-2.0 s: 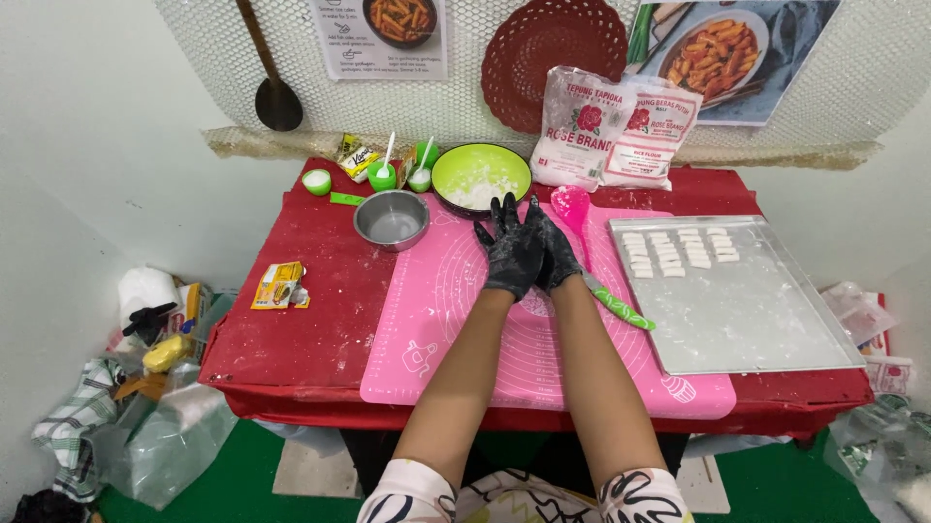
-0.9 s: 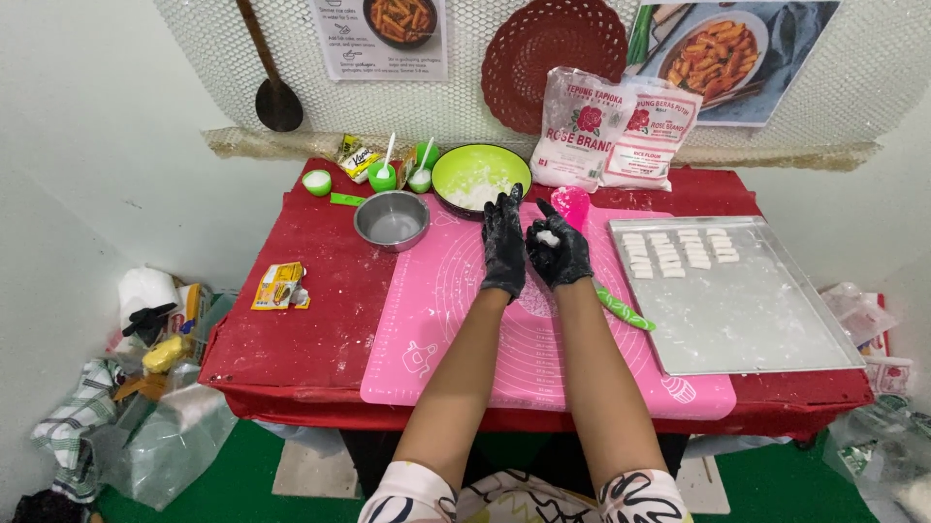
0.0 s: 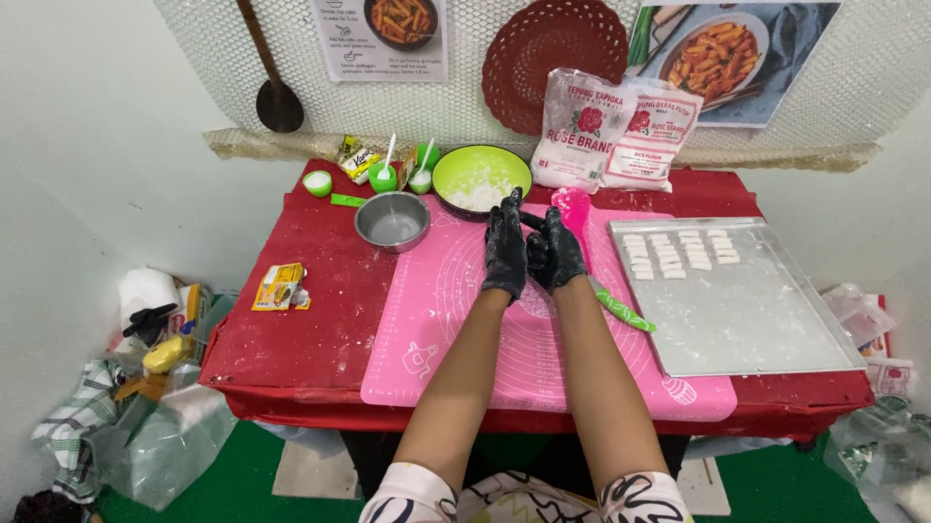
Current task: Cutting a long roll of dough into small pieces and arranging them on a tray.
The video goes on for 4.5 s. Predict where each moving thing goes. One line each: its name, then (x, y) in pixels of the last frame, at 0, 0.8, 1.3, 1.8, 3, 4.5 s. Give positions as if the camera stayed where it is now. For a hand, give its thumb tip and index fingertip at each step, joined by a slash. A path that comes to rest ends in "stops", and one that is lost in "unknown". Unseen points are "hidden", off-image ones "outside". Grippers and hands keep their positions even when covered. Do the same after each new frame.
small piece of white dough: hidden hidden (520, 248) hidden (523, 236) (517, 227)
left hand: (517, 227)/(512, 192) (497, 211)/(501, 191) (447, 206)/(469, 191) (421, 215)/(464, 186) (527, 222)/(539, 226) (516, 228)/(512, 219)
right hand: (546, 202)/(510, 209) (554, 207)/(531, 227) (528, 203)/(506, 225) (518, 225)/(520, 212) (542, 213)/(539, 196) (566, 211)/(564, 197)

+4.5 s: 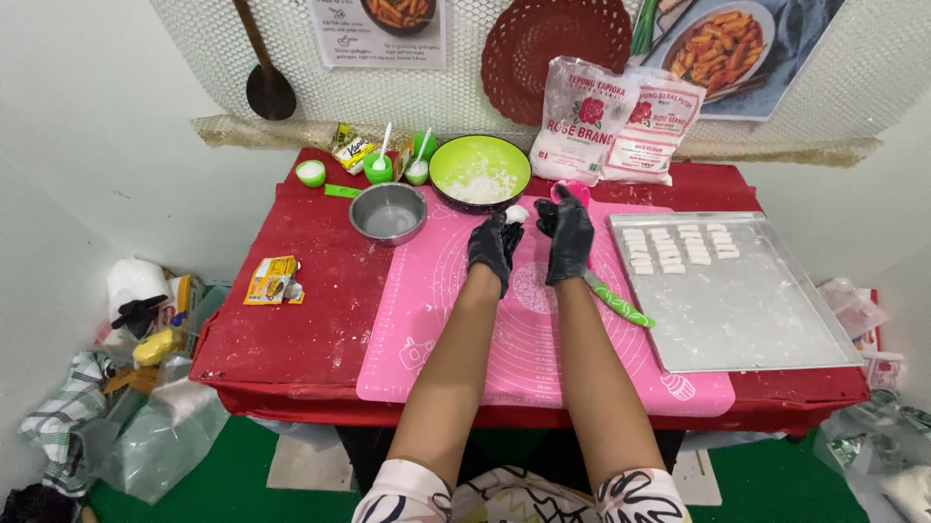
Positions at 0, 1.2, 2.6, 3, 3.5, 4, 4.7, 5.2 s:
small piece of white dough: (516, 214) (548, 205) hidden (534, 220) (511, 255) (515, 258) hidden hidden
left hand: (516, 214)/(511, 205) (488, 188)/(527, 185) (439, 198)/(471, 179) (426, 201)/(456, 180) (426, 204)/(454, 184) (414, 207)/(438, 187) stops
right hand: (567, 197)/(564, 184) (539, 200)/(547, 196) (535, 206)/(528, 200) (555, 198)/(536, 199) (557, 198)/(524, 199) (511, 235)/(523, 236) (501, 249)/(512, 248) (507, 234)/(519, 241)

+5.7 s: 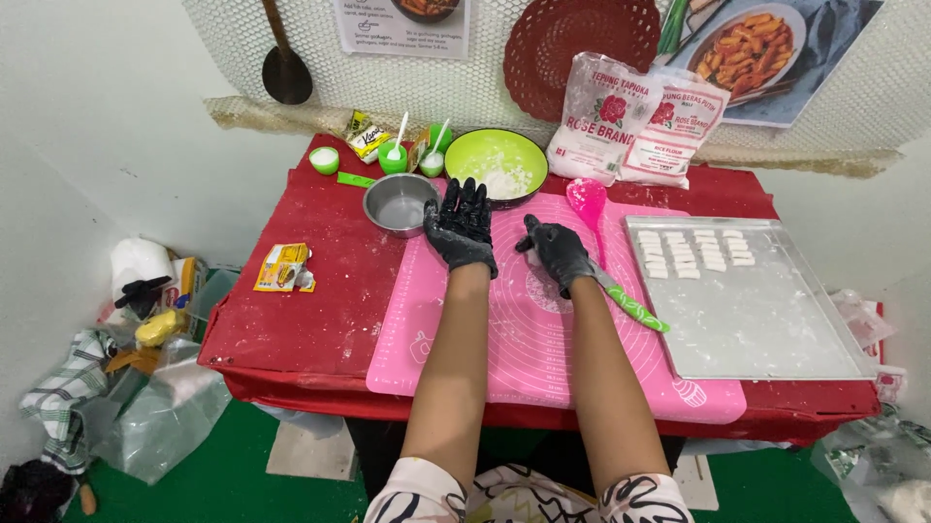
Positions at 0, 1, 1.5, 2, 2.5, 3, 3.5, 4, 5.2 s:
small piece of white dough: (532, 257) (544, 298) (547, 306) (550, 316) (554, 327) hidden hidden hidden hidden
right hand: (523, 223)/(521, 234) (557, 266)/(546, 270) (494, 282)/(502, 252) (499, 237)/(515, 212) (538, 327)/(523, 294) (497, 265)/(505, 231) (498, 308)/(501, 264) (503, 293)/(497, 262) (511, 330)/(500, 281)

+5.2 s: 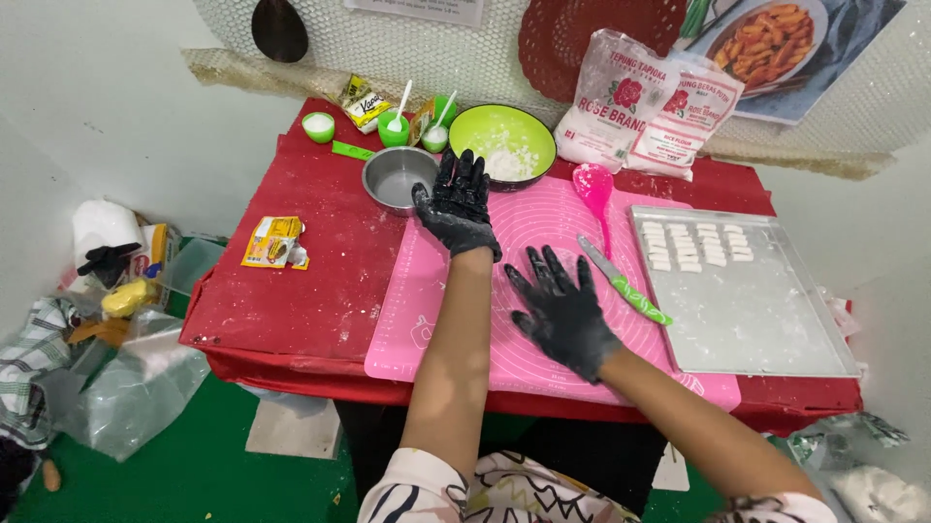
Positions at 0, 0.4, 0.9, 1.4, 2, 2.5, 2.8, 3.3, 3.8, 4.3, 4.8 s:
small piece of white dough: hidden hidden hidden hidden (549, 279) (549, 279) (549, 279) (546, 286) (544, 292) (542, 299) hidden
left hand: (413, 185)/(448, 152) (412, 182)/(446, 151) (405, 180)/(439, 148) (406, 181)/(440, 149) (454, 155)/(479, 141) (608, 256)/(610, 242) (598, 260)/(604, 247) (462, 154)/(491, 146) (446, 161)/(480, 144) (434, 166)/(472, 144) (434, 166)/(471, 145)
right hand: (512, 315)/(503, 265) (494, 247)/(486, 204) (511, 315)/(503, 268) (495, 264)/(492, 224) (601, 184)/(612, 138) (629, 173)/(628, 133) (619, 177)/(616, 141) (521, 270)/(517, 242) (501, 219)/(505, 192) (536, 295)/(515, 262) (507, 261)/(499, 225)

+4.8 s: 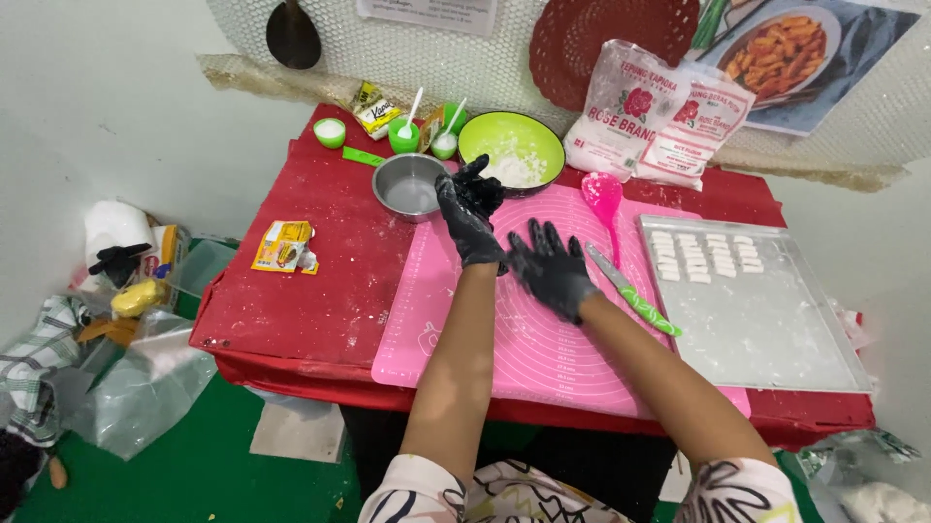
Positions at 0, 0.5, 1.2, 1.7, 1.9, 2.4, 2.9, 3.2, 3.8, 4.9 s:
left hand: (442, 177)/(480, 156) (446, 175)/(485, 156) (428, 181)/(473, 154) (431, 181)/(476, 154) (431, 180)/(476, 154) (428, 180)/(475, 155) stops
right hand: (514, 271)/(506, 236) (507, 279)/(506, 238) (512, 290)/(509, 252) (500, 273)/(501, 233) (521, 315)/(519, 264) (505, 270)/(497, 224) (504, 276)/(496, 232) (521, 315)/(516, 266) (515, 247)/(501, 223) (502, 280)/(493, 239)

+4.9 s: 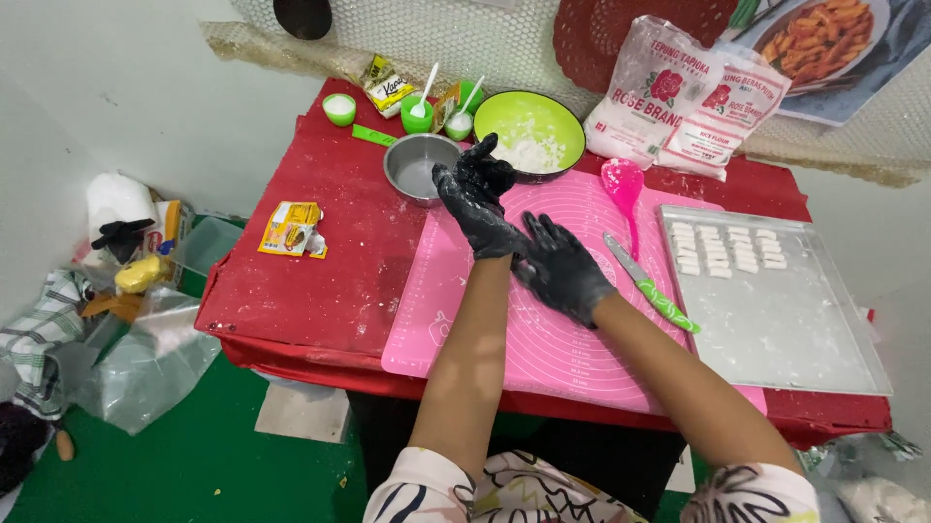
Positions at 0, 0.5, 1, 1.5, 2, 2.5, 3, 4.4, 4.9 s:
small piece of white dough: hidden (570, 300) (559, 299) (550, 298) (559, 300) (569, 303) (579, 306) (585, 315) hidden
right hand: (517, 271)/(509, 228) (584, 346)/(581, 292) (512, 281)/(510, 235) (546, 334)/(548, 279) (548, 343)/(548, 289) (516, 282)/(514, 240) (574, 385)/(576, 321) (588, 391)/(594, 326) (518, 277)/(521, 230)

